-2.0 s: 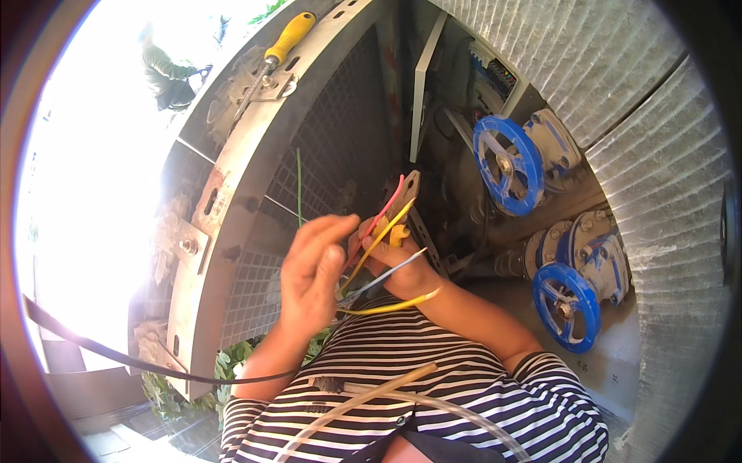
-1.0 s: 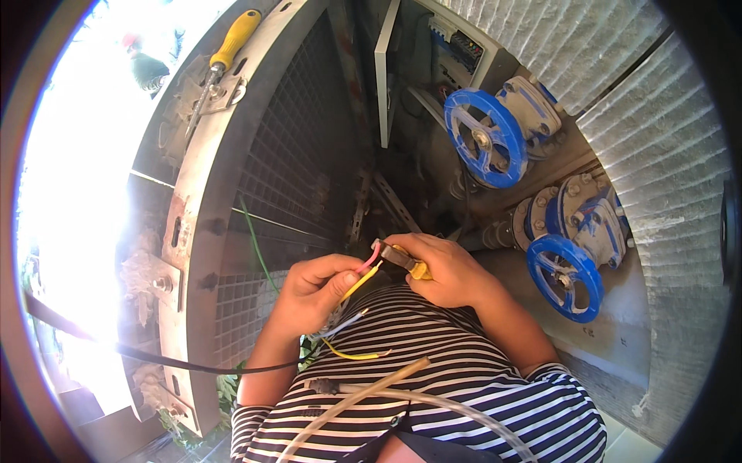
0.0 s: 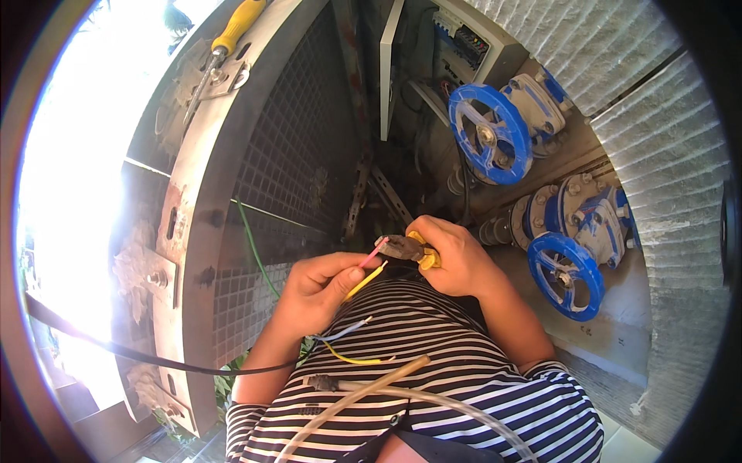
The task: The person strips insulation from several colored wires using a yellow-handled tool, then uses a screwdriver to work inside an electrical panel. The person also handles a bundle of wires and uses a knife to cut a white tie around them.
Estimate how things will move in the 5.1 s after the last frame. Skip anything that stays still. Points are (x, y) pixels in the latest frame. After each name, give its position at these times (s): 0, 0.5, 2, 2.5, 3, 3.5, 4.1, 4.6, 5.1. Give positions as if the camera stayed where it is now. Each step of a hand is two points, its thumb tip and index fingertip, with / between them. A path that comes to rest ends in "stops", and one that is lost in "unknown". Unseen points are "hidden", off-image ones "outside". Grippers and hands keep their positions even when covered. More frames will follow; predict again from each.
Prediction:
yellow-handled pliers: (421, 252) (415, 253) (448, 273) (414, 264) (424, 263) (434, 268) (425, 272) (408, 260) (416, 294)
black cable with colored wires: (345, 303) (354, 304) (399, 324) (373, 326) (379, 314) (395, 315) (382, 321) (376, 322) (358, 335)
left hand: (362, 269)/(375, 257) (370, 277)/(382, 257) (410, 274)/(415, 259) (406, 295)/(407, 302) (397, 268)/(402, 262) (398, 266)/(403, 257) (389, 273)/(391, 264) (401, 289)/(409, 292) (391, 304)/(393, 310)
right hand: (423, 257)/(413, 234) (423, 257)/(411, 217) (446, 299)/(438, 289) (395, 264)/(401, 241) (417, 271)/(414, 251) (436, 296)/(424, 283) (427, 292)/(421, 274) (383, 274)/(390, 243) (409, 309)/(405, 280)

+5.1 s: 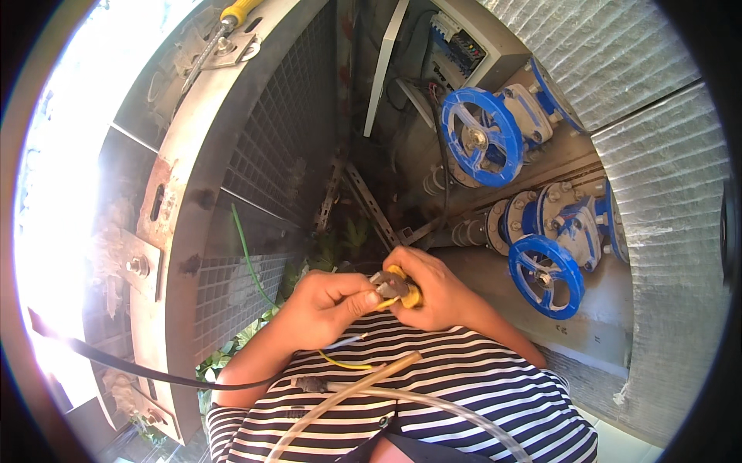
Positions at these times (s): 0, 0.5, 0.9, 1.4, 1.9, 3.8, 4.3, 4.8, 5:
yellow-handled pliers: (402, 289) (401, 330) (501, 304) (416, 252) (262, 286) (415, 261) (422, 254) (420, 260) (416, 262)
black cable with colored wires: (345, 330) (356, 358) (305, 347) (324, 316) (381, 326) (341, 305) (351, 306) (342, 294) (333, 281)
left hand: (380, 298)/(380, 305) (391, 338)/(373, 348) (333, 342)/(326, 358) (333, 290)/(350, 302) (386, 319)/(395, 322) (370, 259)/(385, 267) (380, 276)/(393, 272) (359, 293)/(377, 251) (365, 272)/(366, 249)
right hand: (395, 305)/(391, 274) (394, 357)/(398, 339) (440, 322)/(457, 323) (395, 258)/(383, 249) (252, 306)/(239, 294) (418, 284)/(396, 237) (432, 262)/(413, 217) (420, 268)/(405, 237) (417, 276)/(406, 245)

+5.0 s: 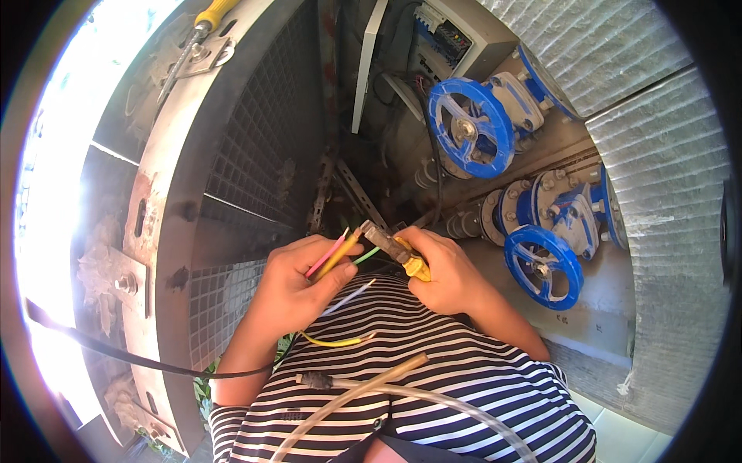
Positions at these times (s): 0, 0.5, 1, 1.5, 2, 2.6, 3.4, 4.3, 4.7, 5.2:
yellow-handled pliers: (409, 259) (397, 254) (414, 255) (423, 265) (426, 268) (411, 265) (402, 303) (462, 305) (432, 261) (394, 160)
black cable with colored wires: (325, 284) (339, 297) (355, 286) (359, 285) (377, 307) (351, 291) (339, 314) (321, 352) (295, 306) (294, 286)
left hand: (357, 273)/(357, 250) (370, 290)/(376, 299) (386, 273)/(393, 259) (387, 259)/(389, 237) (368, 278)/(389, 251) (383, 270)/(385, 270) (370, 295)/(378, 304) (341, 347)/(328, 362) (310, 274)/(316, 300) (309, 259)/(314, 281)
right hand: (411, 273)/(398, 242) (385, 244)/(384, 223) (407, 263)/(398, 242) (417, 289)/(404, 255) (430, 297)/(416, 275) (398, 272)/(395, 248) (387, 330)/(380, 299) (397, 345)/(411, 340) (435, 252)/(416, 237) (373, 190)/(348, 153)

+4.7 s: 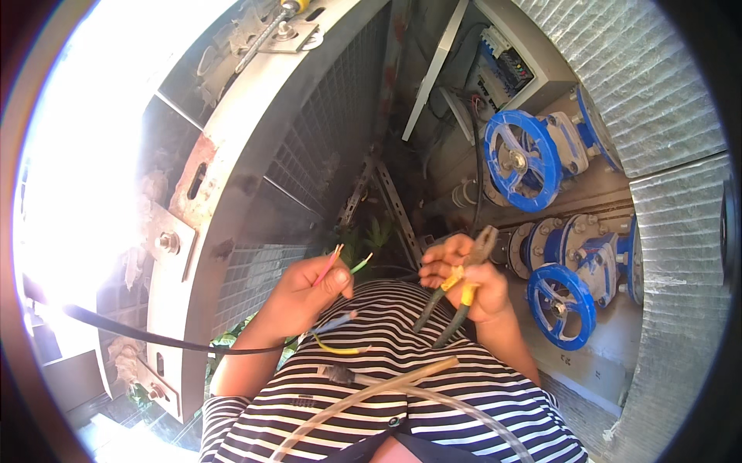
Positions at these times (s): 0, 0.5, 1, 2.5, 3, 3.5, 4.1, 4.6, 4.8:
yellow-handled pliers: (461, 281) (450, 180) (171, 218) (169, 198) stops
black cable with colored wires: (325, 299) (326, 279) (329, 287) (338, 266) (313, 285) (338, 294) (343, 265) (359, 265) (362, 264)
yellow-handled screwdriver: (289, 9) (289, 9) (289, 9) hidden hidden (454, 248) (450, 206) (440, 203) (440, 201)
left hand: (347, 271)/(345, 297) (347, 256)/(345, 278) (349, 262)/(348, 281) (357, 209)/(357, 235) (291, 273)/(300, 291) (325, 251)/(337, 266) (300, 240)/(314, 251) (346, 282)/(323, 257) (320, 261)/(305, 244)
right hand: (467, 274)/(452, 256) (426, 204)/(410, 164) (199, 269)/(149, 178) (457, 225)/(472, 214) (480, 178)/(491, 170) (467, 199)/(462, 202) (465, 160)/(453, 171) stops

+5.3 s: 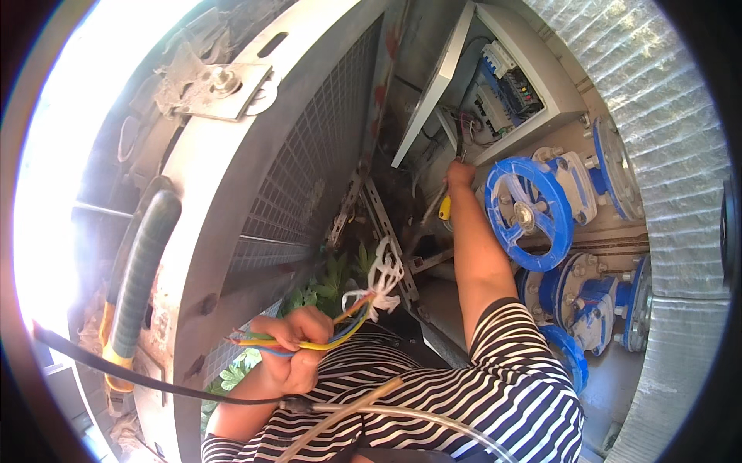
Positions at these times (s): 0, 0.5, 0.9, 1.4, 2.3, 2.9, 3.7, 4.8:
black cable with colored wires: (371, 296) (383, 278) (403, 229) (411, 211) (383, 251) (381, 248) (381, 249) (387, 237)
yellow-handled screwdriver: (446, 204) (424, 218) (432, 177) (435, 186) (245, 236) (145, 141) (193, 104) (433, 200)
left hand: (323, 355)/(292, 337) (306, 330)/(278, 306) (363, 320)/(326, 321) (363, 263)/(329, 253) (342, 280)/(332, 272) (341, 275)/(332, 269) (342, 276)/(334, 269) (367, 249)/(359, 243)
right hand: (456, 154)/(450, 163) (445, 185)/(433, 184) (444, 144)/(439, 145) (442, 162)/(431, 164) (177, 158)/(87, 188) (116, 265)/(108, 176) (201, 91)/(191, 100) (418, 192)/(415, 187)

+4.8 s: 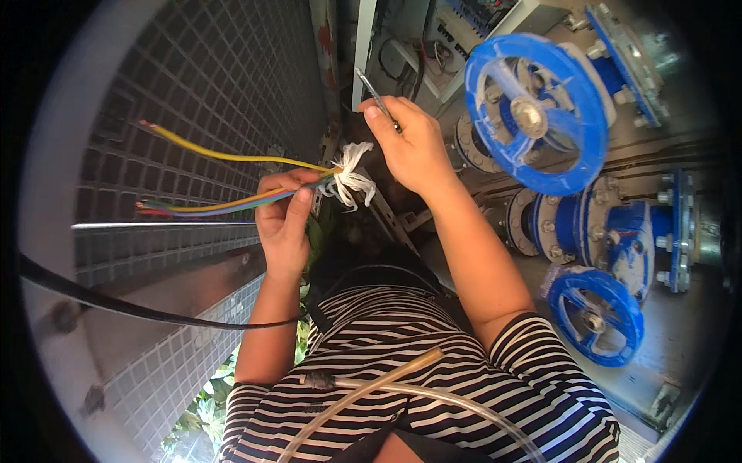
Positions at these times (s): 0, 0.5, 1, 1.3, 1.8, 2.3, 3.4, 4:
black cable with colored wires: (334, 172) (333, 185) (352, 200) (350, 196) (336, 190) (334, 192) (325, 209) (331, 198)
yellow-handled screwdriver: (391, 119) (383, 145) (423, 171) (407, 191) (375, 188) (352, 186) stops
yellow utility knife: hidden hidden hidden hidden (340, 182) (340, 182) (363, 185) (384, 230)
left hand: (310, 190)/(299, 184) (348, 179)/(319, 163) (344, 205)/(338, 200) (337, 211)/(327, 202) (325, 217)/(323, 208) (323, 220)/(325, 211) (330, 214)/(311, 199) (335, 215)/(334, 213)
right hand: (367, 110)/(368, 110) (368, 149)/(374, 150) (425, 156)/(410, 163) (402, 174)/(397, 180) (375, 189)/(375, 187) (346, 177)/(346, 175) (364, 186)/(356, 176) (396, 243)/(371, 226)

